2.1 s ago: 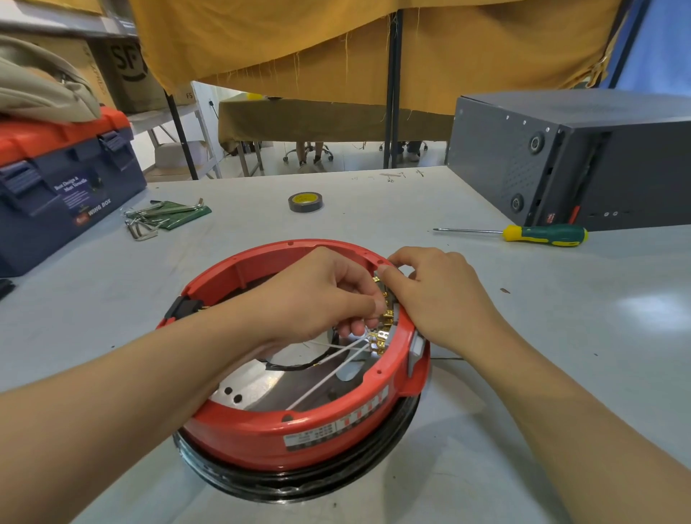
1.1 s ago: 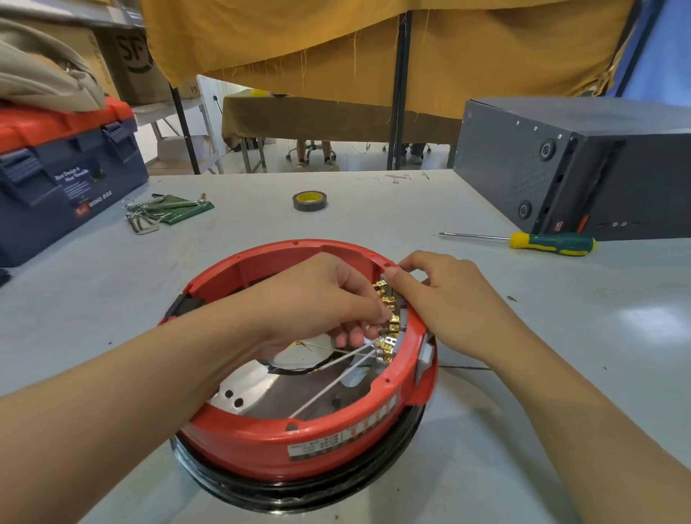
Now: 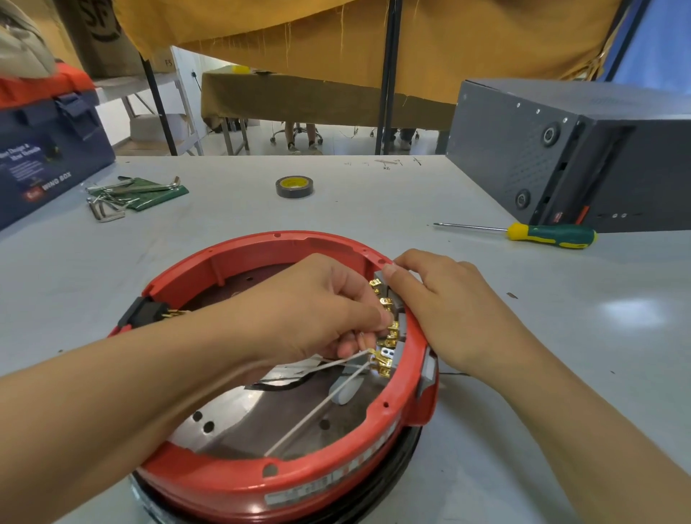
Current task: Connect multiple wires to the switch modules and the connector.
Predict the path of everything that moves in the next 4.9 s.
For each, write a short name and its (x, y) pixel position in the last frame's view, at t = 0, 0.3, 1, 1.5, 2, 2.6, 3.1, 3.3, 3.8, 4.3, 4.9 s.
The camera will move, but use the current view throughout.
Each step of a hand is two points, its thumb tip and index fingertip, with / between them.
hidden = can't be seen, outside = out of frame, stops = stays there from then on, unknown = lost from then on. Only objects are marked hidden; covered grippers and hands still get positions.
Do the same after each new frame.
left hand: (388, 324)/(380, 341) (391, 323)/(381, 341) (384, 323)/(386, 348) (380, 326)/(385, 346) (373, 327)/(373, 345) (367, 353)/(365, 369) (371, 363)/(364, 368) (378, 362)/(372, 368) stops
right hand: (384, 254)/(383, 279) (385, 253)/(384, 279) (385, 252)/(380, 275) (386, 250)/(379, 269) (384, 250)/(377, 271) (385, 250)/(377, 270) (385, 251)/(378, 270) (384, 251)/(376, 269) (384, 251)/(380, 277) (383, 254)/(383, 280) (417, 373)/(367, 265)

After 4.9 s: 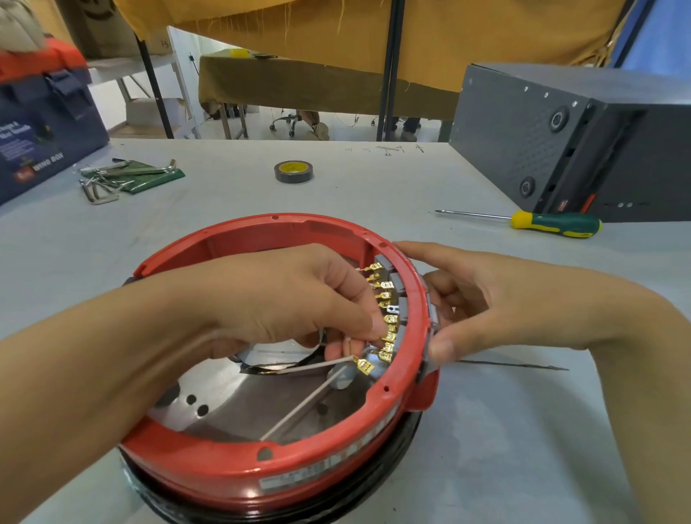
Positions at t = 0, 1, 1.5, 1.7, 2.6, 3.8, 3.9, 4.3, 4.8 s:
round red cooker base with black rim: (275, 365) (274, 367) (273, 367) (274, 368) (275, 367) (261, 369) stops
left hand: (378, 342)/(374, 357) (379, 339)/(375, 353) (382, 340)/(370, 357) (379, 340)/(372, 354) (384, 336)/(376, 350) (344, 327)/(344, 345) (351, 317)/(348, 336) (363, 312)/(359, 329) (374, 308)/(367, 330)
right hand: (419, 358)/(368, 248) (421, 356)/(374, 254) (424, 378)/(371, 254) (421, 377)/(371, 253) (419, 359)/(367, 246) (388, 294)/(364, 250) (390, 293)/(364, 249) (381, 286)/(366, 248) (391, 287)/(362, 248)

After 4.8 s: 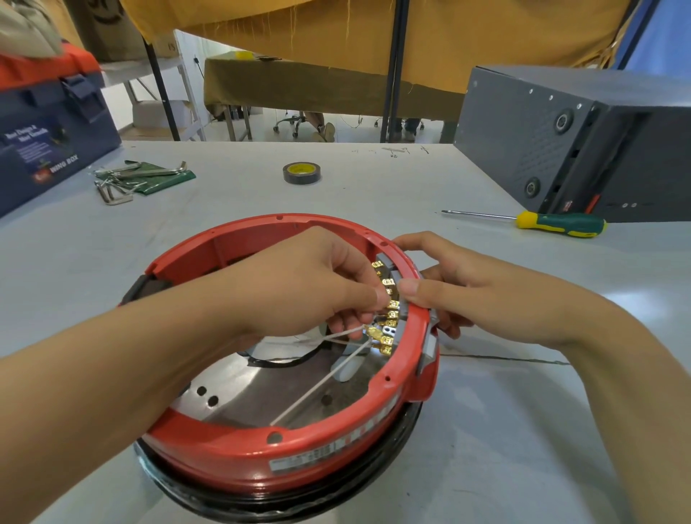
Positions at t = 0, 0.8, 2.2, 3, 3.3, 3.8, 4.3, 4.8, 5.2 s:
white wire with brass terminals: (342, 334) (342, 334) (330, 349) (346, 334) (343, 336) (338, 343) (340, 347) stops
left hand: (386, 303)/(381, 324) (388, 296)/(381, 307) (400, 351)/(391, 319) (378, 338)/(377, 333) (381, 336)/(379, 333) (388, 338)/(385, 335) (398, 340)/(388, 346) (391, 325)/(395, 334) (387, 325)/(388, 337)

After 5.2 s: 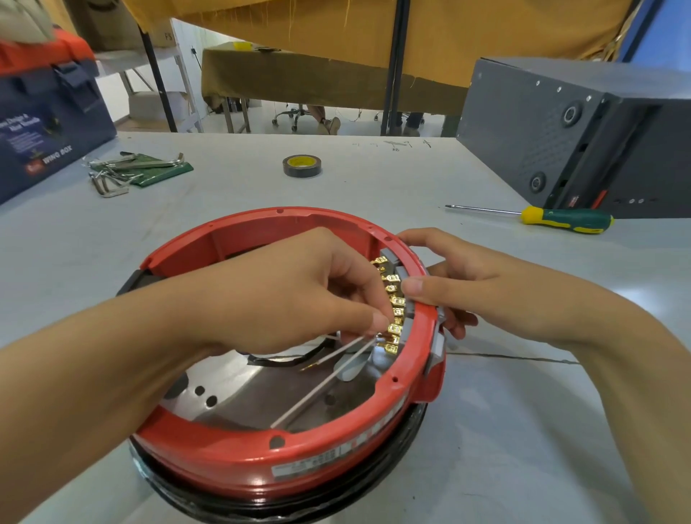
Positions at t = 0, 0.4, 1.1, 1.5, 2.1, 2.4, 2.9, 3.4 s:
round red cooker base with black rim: (283, 360) (282, 359) (281, 358) (281, 358) (279, 356) (285, 356) (309, 329) (342, 305)
left hand: (392, 323)/(394, 336) (394, 327)/(399, 338) (393, 299)/(391, 319) (397, 296)/(391, 317) (387, 258)/(383, 279) (373, 241)/(377, 238) (252, 277)/(251, 227) (257, 214)/(252, 184)
right hand: (407, 282)/(374, 243) (408, 280)/(376, 242) (398, 272)/(378, 239) (398, 277)/(384, 228) (389, 265)/(383, 243) (386, 255)/(390, 252) (404, 225)/(411, 248) (440, 222)/(415, 233)

